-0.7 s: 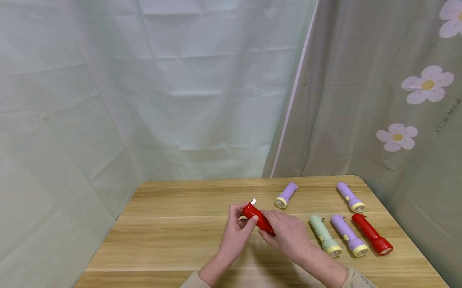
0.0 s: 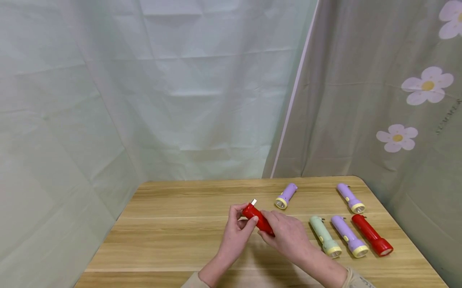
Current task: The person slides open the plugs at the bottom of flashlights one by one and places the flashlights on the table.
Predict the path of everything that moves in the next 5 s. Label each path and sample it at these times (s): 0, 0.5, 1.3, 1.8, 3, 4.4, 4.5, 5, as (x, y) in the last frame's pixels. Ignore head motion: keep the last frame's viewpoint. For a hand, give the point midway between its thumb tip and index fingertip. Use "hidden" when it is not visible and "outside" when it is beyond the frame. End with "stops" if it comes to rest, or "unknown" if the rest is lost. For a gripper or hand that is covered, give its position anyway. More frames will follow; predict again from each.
red flashlight: (261, 221) (261, 221) (262, 220) (264, 219) (269, 210) (303, 192) (307, 190) (325, 185)
left hand: (246, 212) (245, 211) (247, 211) (247, 209) (252, 203) (255, 230) (255, 232) (259, 241)
right hand: (252, 224) (253, 224) (254, 224) (255, 220) (262, 213) (295, 196) (299, 193) (316, 187)

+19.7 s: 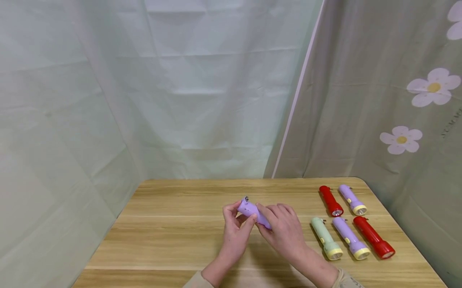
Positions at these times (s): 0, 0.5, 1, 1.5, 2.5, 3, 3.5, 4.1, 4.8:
purple flashlight with yellow rim: (256, 214) (257, 215) (257, 216) (257, 216) (257, 217) (257, 217) (258, 217) (258, 215) (264, 209)
left hand: (241, 210) (241, 210) (242, 211) (242, 211) (242, 210) (243, 210) (245, 210) (245, 207) (248, 202)
right hand: (249, 216) (249, 217) (250, 217) (250, 217) (250, 218) (251, 218) (252, 217) (252, 215) (257, 211)

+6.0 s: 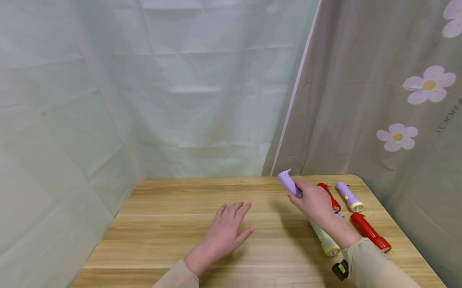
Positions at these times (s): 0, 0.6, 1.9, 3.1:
purple flashlight with yellow rim: hidden (304, 186) (308, 196) (309, 197)

